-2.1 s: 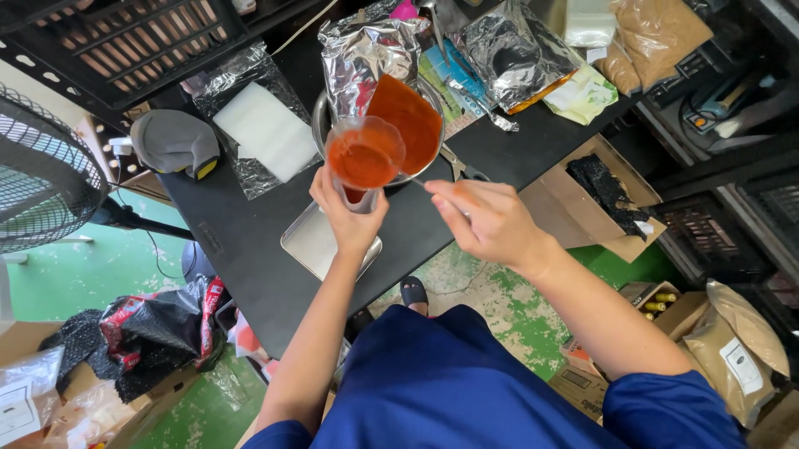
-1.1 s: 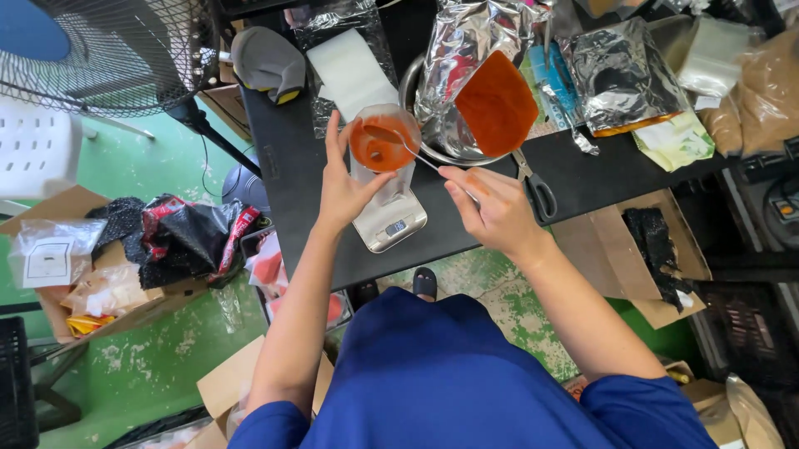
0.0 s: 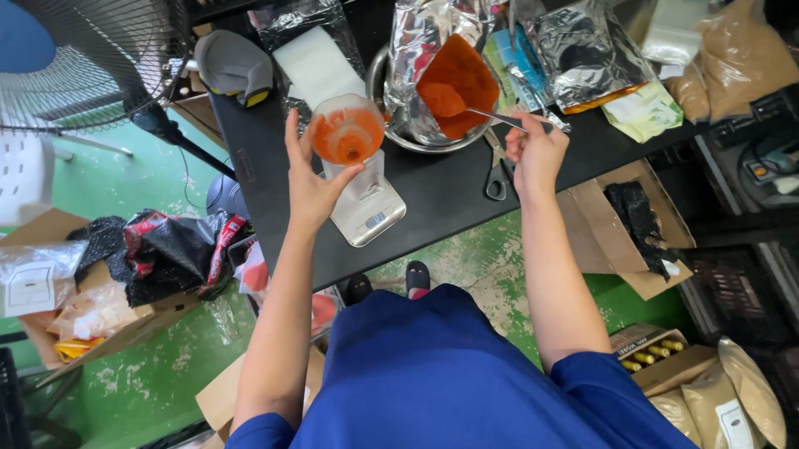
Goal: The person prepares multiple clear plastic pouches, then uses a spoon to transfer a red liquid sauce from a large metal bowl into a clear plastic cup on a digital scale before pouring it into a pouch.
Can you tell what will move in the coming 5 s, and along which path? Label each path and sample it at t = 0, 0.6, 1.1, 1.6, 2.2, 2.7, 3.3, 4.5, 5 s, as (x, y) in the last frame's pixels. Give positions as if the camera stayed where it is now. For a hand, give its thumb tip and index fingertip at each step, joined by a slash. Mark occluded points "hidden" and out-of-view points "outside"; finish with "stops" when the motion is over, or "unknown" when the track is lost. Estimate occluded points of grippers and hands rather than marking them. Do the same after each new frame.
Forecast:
metal spoon: (484, 114) (515, 93) (398, 141) (385, 151) (395, 138) (474, 116) (512, 113) (495, 76) (483, 109)
right hand: (523, 117)/(513, 115) (564, 92)/(548, 90) (421, 150)/(410, 144) (409, 164)/(398, 164) (427, 153)/(417, 157) (481, 105)/(469, 118) (555, 118)/(541, 117) (515, 85)/(508, 89) (526, 105)/(513, 105)

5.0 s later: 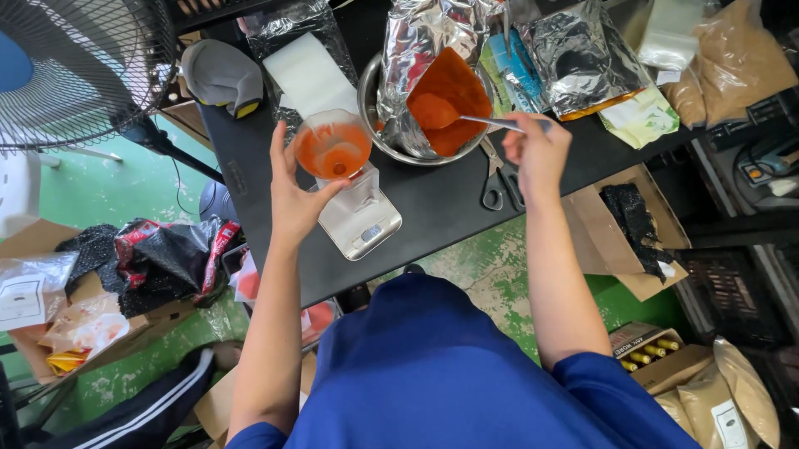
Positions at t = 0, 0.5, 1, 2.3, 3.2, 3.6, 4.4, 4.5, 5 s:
metal spoon: (477, 120) (506, 126) (481, 121) (413, 139) (511, 109) (506, 127) (477, 136) (476, 138) (470, 143)
clear plastic funnel: (332, 146) (333, 146) (340, 147) (334, 140) (322, 135) (324, 137) (309, 125) (311, 102) (380, 88)
left hand: (353, 184)/(274, 120) (353, 183)/(274, 121) (359, 184)/(282, 122) (355, 178)/(275, 115) (342, 174)/(266, 118) (343, 171)/(274, 118) (330, 164)/(255, 104) (329, 144)/(256, 70) (383, 117)/(361, 50)
right hand: (521, 116)/(508, 116) (553, 131)/(540, 128) (539, 122)/(524, 119) (469, 135)/(451, 132) (570, 126)/(553, 117) (547, 138)/(533, 133) (519, 144)/(503, 141) (509, 142)/(496, 142) (479, 151)/(476, 135)

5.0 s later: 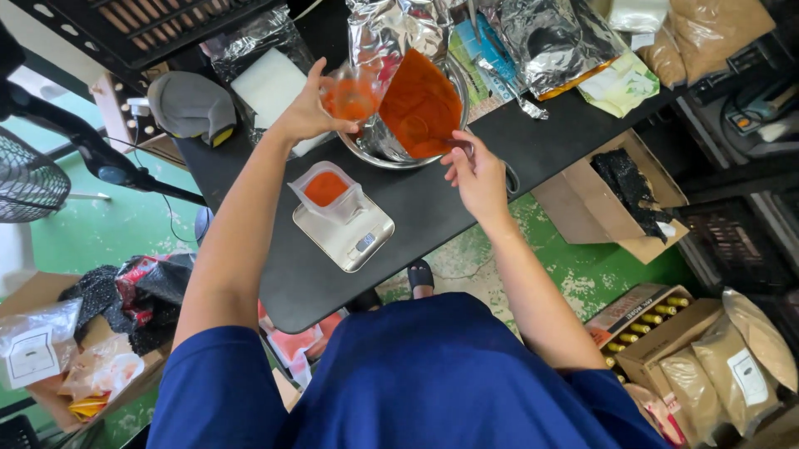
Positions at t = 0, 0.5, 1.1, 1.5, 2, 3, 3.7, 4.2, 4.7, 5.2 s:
clear plastic zip pouch: (328, 195) (329, 192) (321, 209) (319, 230) (319, 221) (268, 189) (183, 170) hidden hidden hidden
left hand: (356, 126)/(324, 61) (304, 195)/(301, 183) (295, 215)/(294, 208) (298, 212)/(301, 207) (289, 171)/(294, 167) (219, 148)/(219, 144) (292, 135)/(291, 141) (311, 128)/(301, 118) (313, 126)/(304, 117) (292, 127)/(296, 127)
right hand: (457, 149)/(452, 132) (358, 183)/(355, 182) (336, 208)/(316, 176) (294, 210)/(298, 203) (297, 171)/(317, 174) (447, 193)/(451, 198) (366, 210)/(363, 219) (350, 221)/(347, 229) (353, 217)/(350, 225) (354, 206)/(346, 207)

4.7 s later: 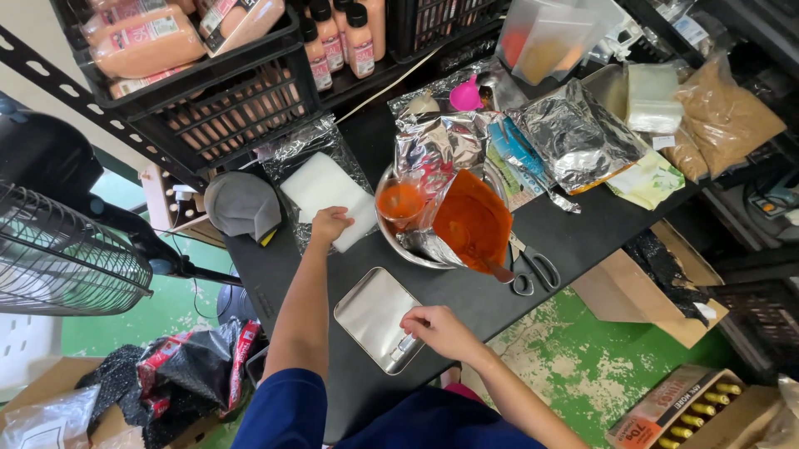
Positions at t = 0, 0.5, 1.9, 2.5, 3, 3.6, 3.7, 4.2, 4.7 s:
clear plastic zip pouch: (330, 200) (327, 206) (453, 278) (542, 308) (541, 297) (510, 303) (501, 305) (458, 313) (463, 316)
left hand: (355, 221)/(346, 211) (335, 222)/(339, 221) (479, 307)/(473, 299) (469, 261)/(449, 245) (470, 252)/(456, 249) (429, 264)/(426, 253) (421, 271)/(419, 260) (392, 286)/(383, 278) (395, 283)/(389, 272)
right hand: (406, 326)/(403, 334) (407, 313)/(398, 314) (468, 308)/(474, 311) (575, 376)/(580, 337) (561, 353)/(579, 315) (522, 364)/(533, 326) (513, 366)/(527, 319) (476, 359)/(489, 313) (474, 368)/(491, 319)

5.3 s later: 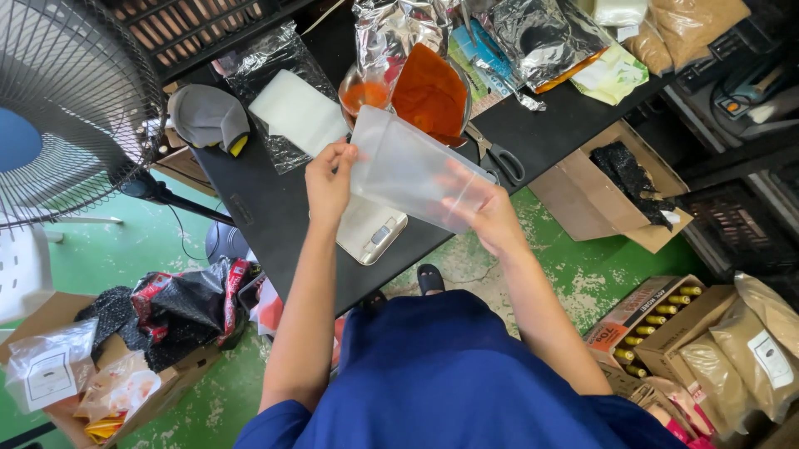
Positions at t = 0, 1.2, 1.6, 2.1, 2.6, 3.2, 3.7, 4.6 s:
metal spoon: (452, 139) (452, 139) (448, 124) (443, 107) (424, 102) (462, 107) (500, 82) (433, 163)
clear plastic funnel: (366, 94) (361, 86) (345, 101) (357, 137) (349, 147) (357, 144) (392, 127) (392, 138)
clear plastic zip pouch: (417, 168) (324, 177) (357, 162) (365, 184) (355, 193) (358, 189) (380, 166) (381, 180)
left hand: (354, 146)/(360, 154) (352, 186)/(294, 147) (385, 160)/(331, 132) (396, 180)/(318, 143) (385, 192)/(310, 153) (388, 191)/(321, 152) (405, 175)/(353, 129) (409, 171)/(349, 139)
right hand: (440, 200)/(452, 162) (359, 118)/(362, 111) (373, 125)/(375, 122) (446, 113)/(447, 104) (435, 111)/(428, 105) (506, 104)/(496, 99) (558, 74)/(544, 71) (468, 191)/(453, 185)

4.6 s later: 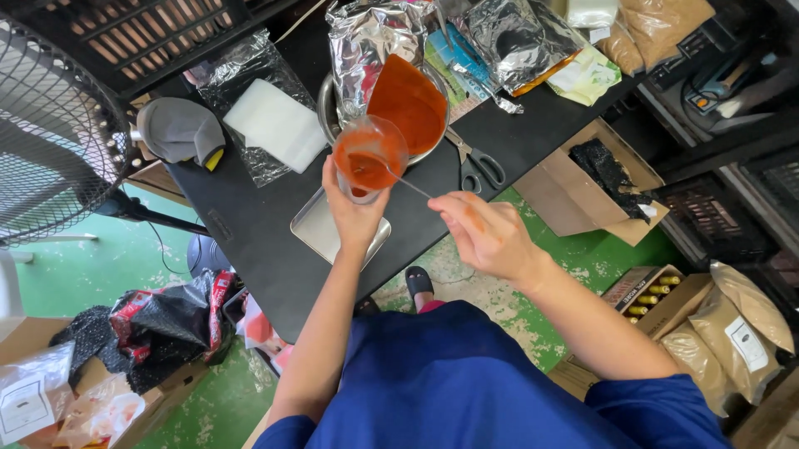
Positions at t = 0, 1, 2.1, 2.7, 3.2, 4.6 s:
metal spoon: (409, 185) (438, 124) (422, 176) (443, 101) (415, 128) (417, 162)
clear plastic funnel: (370, 153) (341, 156) (364, 150) (349, 154) (328, 164) (362, 142)
clear plastic zip pouch: (361, 195) (341, 196) (361, 193) (353, 195) (334, 207) (358, 187)
left hand: (389, 185)/(327, 156) (370, 197)/(314, 171) (392, 175)/(330, 150) (379, 188)/(322, 165) (362, 198)/(300, 176) (384, 172)/(326, 145)
right hand: (446, 211)/(431, 205) (485, 119)/(476, 113) (456, 197)/(437, 191) (485, 123)/(471, 114) (436, 122)/(427, 117) (454, 184)/(439, 178)

